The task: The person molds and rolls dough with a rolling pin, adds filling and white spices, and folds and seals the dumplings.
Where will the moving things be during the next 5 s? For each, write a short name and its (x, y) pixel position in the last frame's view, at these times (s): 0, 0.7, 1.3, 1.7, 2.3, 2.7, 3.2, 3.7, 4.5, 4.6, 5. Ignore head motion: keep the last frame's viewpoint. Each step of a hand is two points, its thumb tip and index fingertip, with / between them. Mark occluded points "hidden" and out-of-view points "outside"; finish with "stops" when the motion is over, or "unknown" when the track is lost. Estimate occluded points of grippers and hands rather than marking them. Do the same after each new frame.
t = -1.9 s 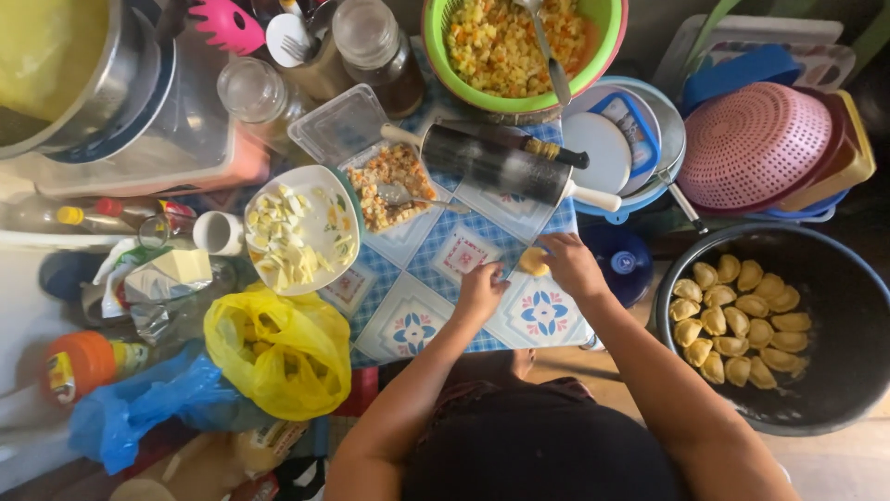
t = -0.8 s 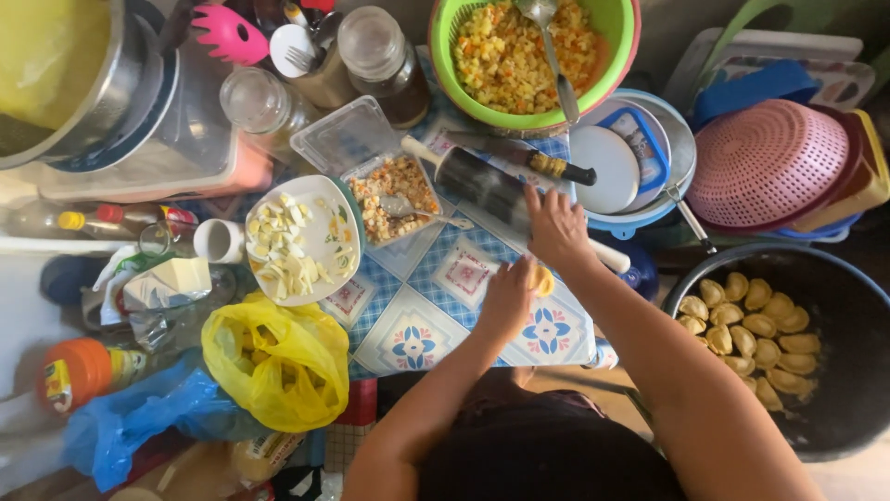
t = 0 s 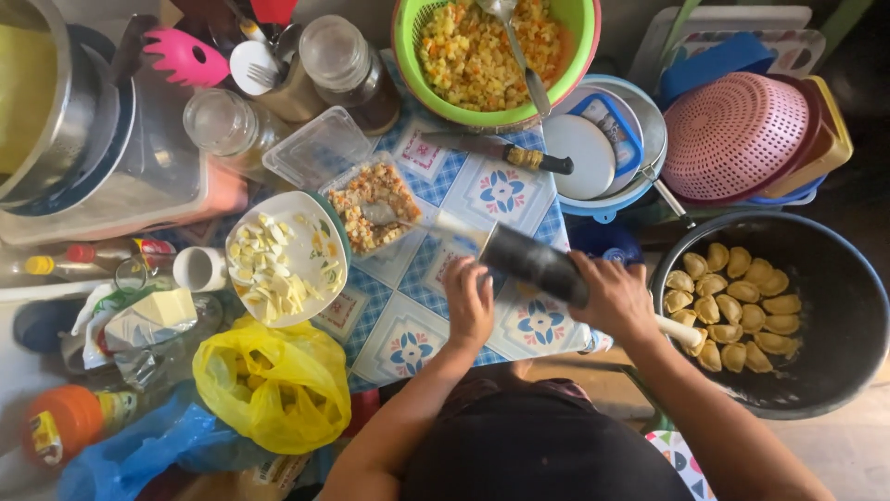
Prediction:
black rolling pin with white handles: (545, 270) (552, 257) (548, 235) (543, 243) (543, 294) (546, 315) (547, 323) (590, 353) (561, 314) (564, 297) (566, 297)
piece of yellow dough: hidden hidden (527, 276) (527, 276) (527, 276) (532, 311) (528, 285) (501, 253) (541, 275) stops
left hand: (491, 278)/(489, 263) (495, 216)/(495, 220) (487, 185)/(485, 194) (486, 209)/(486, 219) (490, 269)/(497, 261) (519, 346)/(518, 303) (529, 283)/(523, 284) (503, 239)/(500, 239) (506, 282)/(507, 263) (512, 265)/(515, 260) (511, 263)/(515, 259)
right hand: (571, 310)/(570, 252) (554, 243)/(571, 243) (555, 192)/(574, 210) (553, 215)/(562, 220) (543, 316)/(557, 282) (545, 342)/(556, 298) (543, 355)/(551, 301) (593, 388)/(608, 332) (554, 334)/(552, 286) (553, 311)/(556, 272) (557, 293)/(570, 276)

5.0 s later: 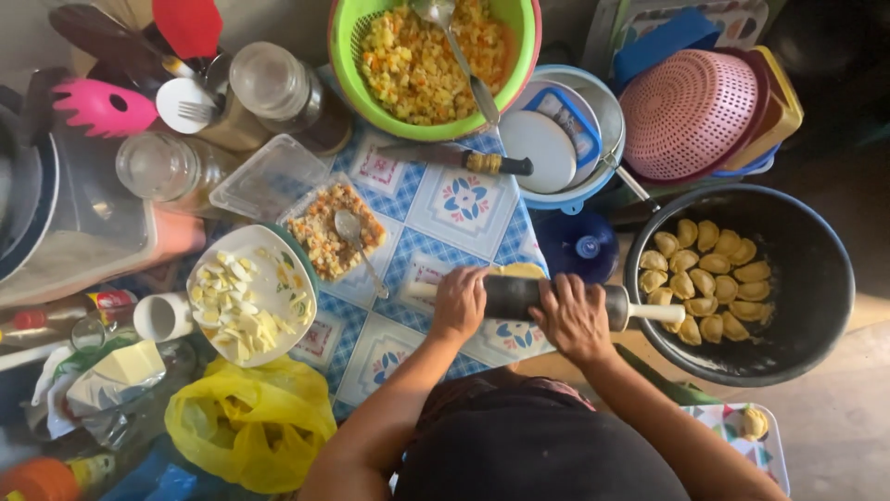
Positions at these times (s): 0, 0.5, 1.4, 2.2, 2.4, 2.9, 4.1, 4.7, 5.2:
black rolling pin with white handles: (542, 301) (540, 290) (514, 243) (444, 200) stops
piece of yellow dough: (521, 271) (521, 271) (521, 271) (521, 271) (516, 287) (516, 284) (311, 398) (261, 363) (281, 357)
small metal spoon: (359, 248) (359, 248) (359, 248) (359, 248) (359, 248) (359, 248) (356, 250) (356, 233) (370, 212)
left hand: (483, 274)/(487, 268) (481, 266)/(486, 253) (419, 352)/(402, 325) (418, 352)/(402, 323) (419, 353)/(404, 325) (399, 357)/(387, 331) (261, 393)/(277, 379) (225, 351)/(232, 330) (251, 341)/(267, 321)
right hand: (533, 300)/(544, 281) (530, 289)/(538, 265) (514, 276)/(519, 214) (526, 263)/(533, 244) (542, 274)/(547, 266) (538, 267)/(544, 262) (354, 299)/(364, 277) (373, 259)/(361, 244) (398, 239)/(386, 232)

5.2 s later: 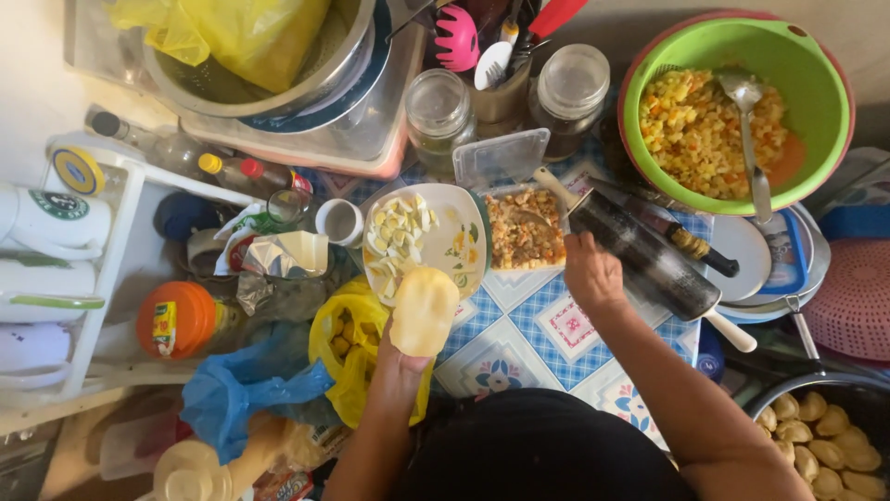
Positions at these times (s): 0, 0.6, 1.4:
piece of yellow dough: (424, 310) (512, 296) (516, 289)
small metal spoon: (548, 225) (550, 234) (538, 260)
left hand: (415, 283)/(441, 275) (493, 273)/(511, 275) (495, 267)/(515, 266)
right hand: (574, 265)/(565, 253) (577, 239)/(560, 240) (548, 269)/(544, 263)

